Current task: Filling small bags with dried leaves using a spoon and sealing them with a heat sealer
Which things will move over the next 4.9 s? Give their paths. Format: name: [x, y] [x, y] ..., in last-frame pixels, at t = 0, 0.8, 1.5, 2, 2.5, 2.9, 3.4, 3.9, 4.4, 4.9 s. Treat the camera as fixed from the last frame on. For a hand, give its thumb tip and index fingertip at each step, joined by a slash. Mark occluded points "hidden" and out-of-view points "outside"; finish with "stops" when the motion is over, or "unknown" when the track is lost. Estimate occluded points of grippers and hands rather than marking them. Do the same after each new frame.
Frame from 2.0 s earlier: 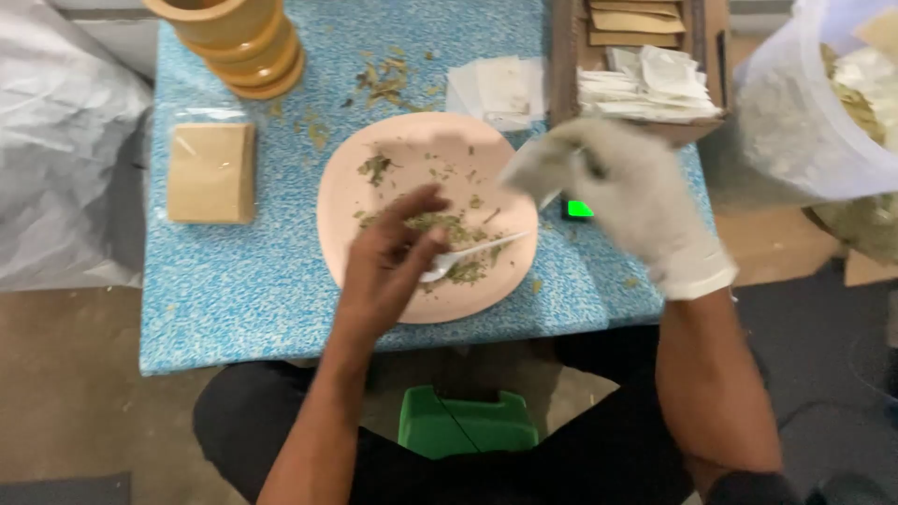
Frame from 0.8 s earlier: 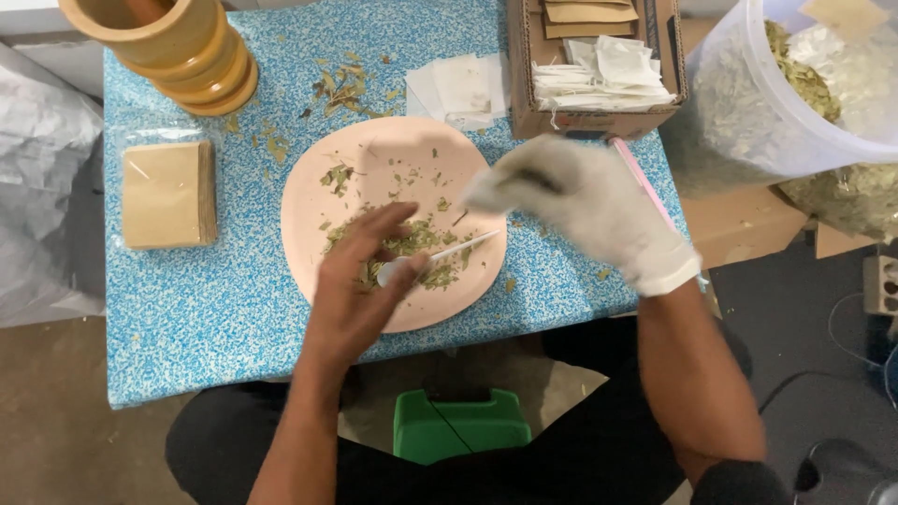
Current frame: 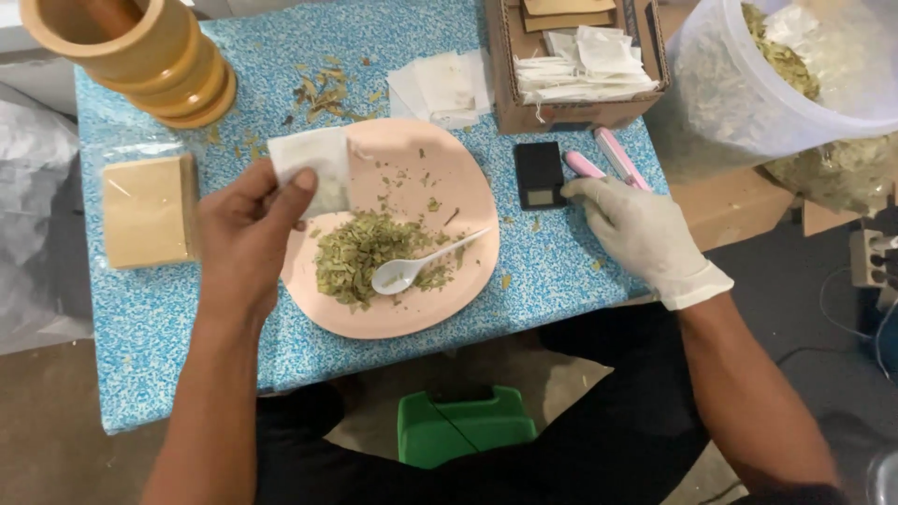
white filter tea bag: [312, 171] [277, 178] [242, 175] [266, 186] [296, 193] [432, 180] [544, 144] [546, 152] stops
left hand: [311, 175]/[311, 168] [266, 178]/[270, 170] [217, 169]/[229, 164] [241, 189]/[249, 191] [285, 196]/[287, 199] [414, 184]/[411, 170] [204, 168]/[214, 156] [214, 169]/[224, 164] [220, 174]/[229, 167] [252, 187]/[253, 170]
right hand: [586, 202]/[563, 193] [585, 191]/[564, 183] [483, 213]/[458, 217] [453, 159]/[441, 168] [370, 170]/[349, 138] [423, 184]/[421, 153] [557, 143]/[555, 139] [555, 153]/[553, 138] stops

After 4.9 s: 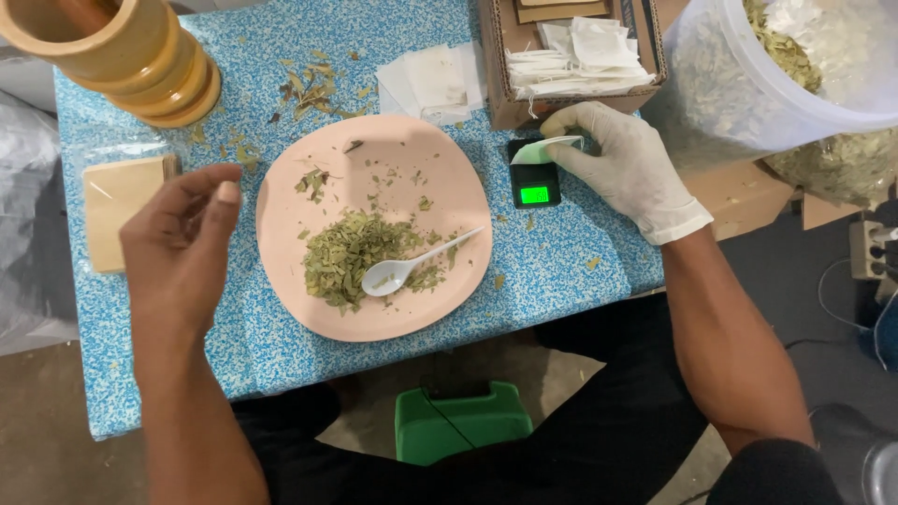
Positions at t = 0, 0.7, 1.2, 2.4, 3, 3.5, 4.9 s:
white filter tea bag: [542, 150] [537, 155] [513, 161] [521, 166] [526, 151] [528, 151] [526, 162]
left hand: [234, 187]/[236, 169] [255, 214]/[253, 181] [256, 212]/[247, 186] [248, 217]/[242, 194] stops
right hand: [550, 148]/[549, 133] [543, 150]/[551, 147] [507, 187]/[520, 165] [605, 158]/[543, 147] [578, 157]/[551, 143] [593, 153]/[553, 136] [549, 173]/[560, 162]

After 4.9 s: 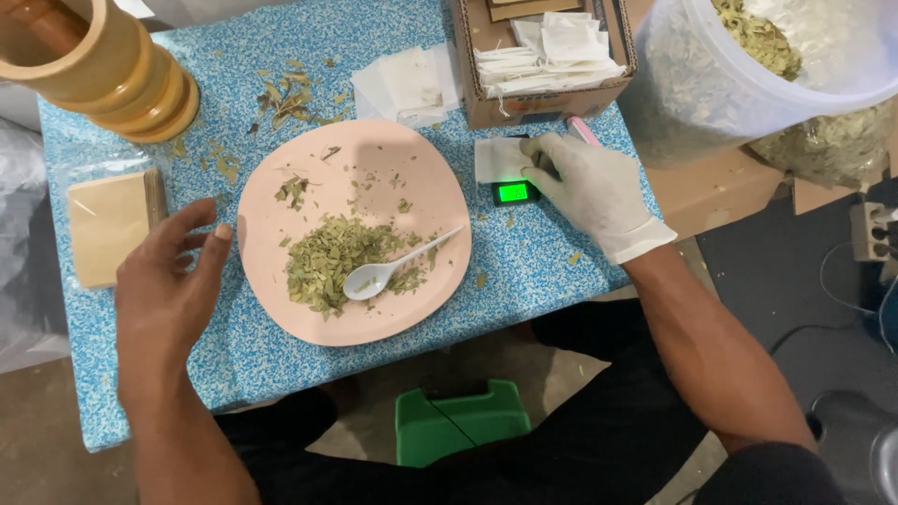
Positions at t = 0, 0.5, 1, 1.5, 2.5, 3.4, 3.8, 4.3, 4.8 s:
white filter tea bag: [502, 160] [461, 176] [339, 212] [375, 240] [375, 234] [374, 225] [384, 225] [308, 212] [314, 222]
white plastic spoon: [391, 267] [391, 267] [391, 267] [391, 267] [391, 267] [391, 267] [391, 267] [391, 267] [402, 241]
left hand: [226, 231]/[211, 204] [351, 241]/[339, 196] [335, 238]/[327, 223] [349, 251]/[349, 226] [355, 247]/[365, 216] [346, 245]/[358, 211] [394, 272]/[359, 197] [304, 247]/[291, 192] [301, 251]/[292, 199]
right hand: [526, 170]/[536, 159] [446, 182]/[422, 170] [418, 211]/[399, 199] [388, 238]/[395, 201] [383, 233]/[401, 216] [399, 242]/[382, 220] [398, 234]/[400, 230] [414, 247]/[415, 227] [433, 228]/[432, 227]

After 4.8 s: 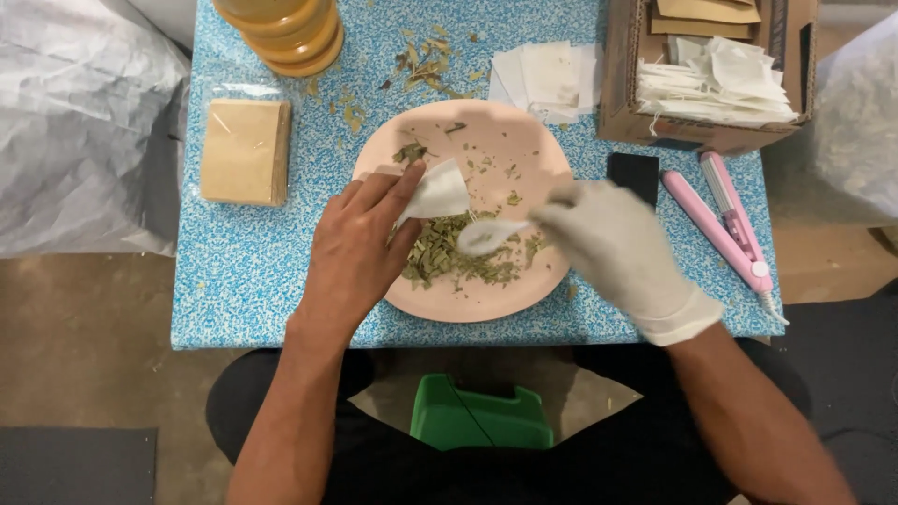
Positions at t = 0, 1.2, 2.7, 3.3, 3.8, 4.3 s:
white filter tea bag: [436, 192] [457, 205] [475, 221] [445, 206] [427, 182] [493, 204]
white plastic spoon: [502, 231] [530, 200] [510, 220] [513, 213] [521, 180] [569, 204]
left hand: [415, 217]/[425, 165] [433, 229]/[451, 180] [436, 238]/[486, 199] [417, 226]/[442, 194] [401, 209]/[415, 172] [474, 219]/[497, 204]
right hand: [540, 227]/[537, 225] [575, 202]/[564, 192] [541, 222]/[530, 207] [551, 215]/[539, 201] [552, 194]/[544, 178] [553, 230]/[576, 127]

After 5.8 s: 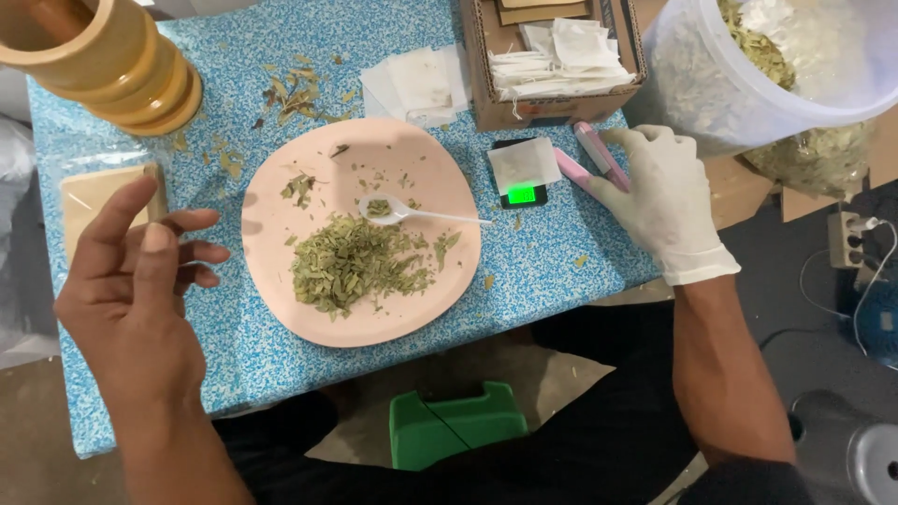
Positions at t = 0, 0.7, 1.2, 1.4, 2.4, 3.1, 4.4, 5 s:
white filter tea bag: [523, 164] [523, 164] [523, 164] [522, 165] [529, 159] [525, 156] [275, 215] [302, 237]
white plastic spoon: [407, 212] [407, 212] [407, 212] [407, 212] [407, 212] [407, 212] [402, 211] [392, 168]
left hand: [165, 225]/[150, 179] [165, 220]/[151, 178] [165, 226]/[150, 183] [165, 227]/[150, 184] [182, 227]/[170, 188] [254, 233]/[258, 201] [284, 239]/[266, 186] [308, 246]/[323, 198]
right hand: [576, 176]/[605, 136] [597, 183]/[627, 138] [552, 175]/[575, 166] [552, 173]/[569, 165] [581, 142]/[595, 160] [556, 166]/[569, 155] [426, 231]/[428, 205] [442, 166]/[427, 154]

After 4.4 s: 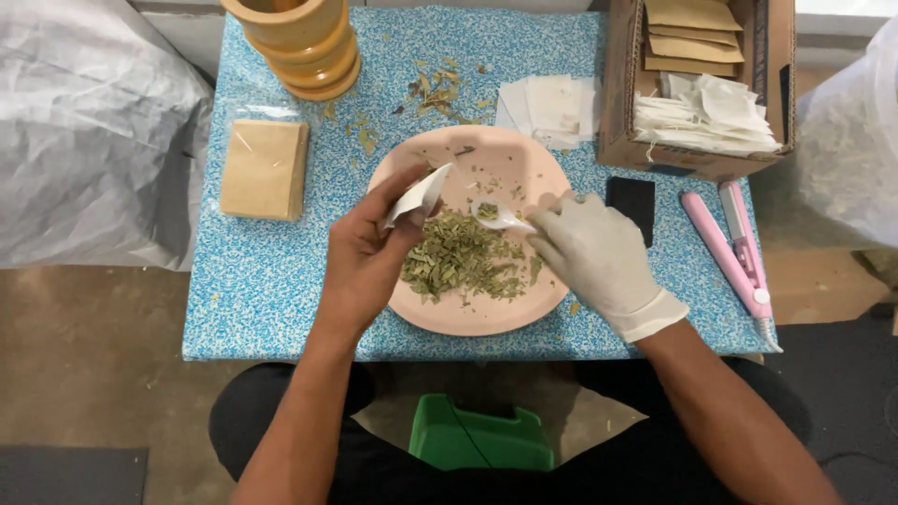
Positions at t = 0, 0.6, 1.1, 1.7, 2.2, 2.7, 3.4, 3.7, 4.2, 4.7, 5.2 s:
white filter tea bag: [420, 195] [444, 220] [470, 232] [467, 236] [474, 241] [474, 242] [479, 232] [480, 230] [465, 227] [468, 237] [428, 208]
white plastic spoon: [511, 220] [532, 178] [534, 200] [528, 206] [524, 209] [526, 212] [526, 235] [520, 237] [507, 231] [509, 237] [527, 216]
left hand: [420, 218]/[418, 168] [453, 230]/[462, 191] [468, 234]/[489, 223] [471, 236]/[487, 214] [462, 232]/[486, 212] [462, 231]/[489, 219] [456, 242]/[463, 184] [462, 232]/[457, 256] [442, 228]/[446, 202] [463, 238]/[457, 208] [409, 209]/[410, 183]
right hand: [529, 244]/[535, 221] [578, 188]/[569, 174] [568, 205]/[560, 189] [565, 206]/[558, 195] [559, 212]/[554, 200] [563, 215]/[555, 204] [556, 233]/[539, 225] [545, 240]/[530, 226] [535, 233]/[526, 223] [533, 234]/[518, 225] [555, 223]/[546, 211]

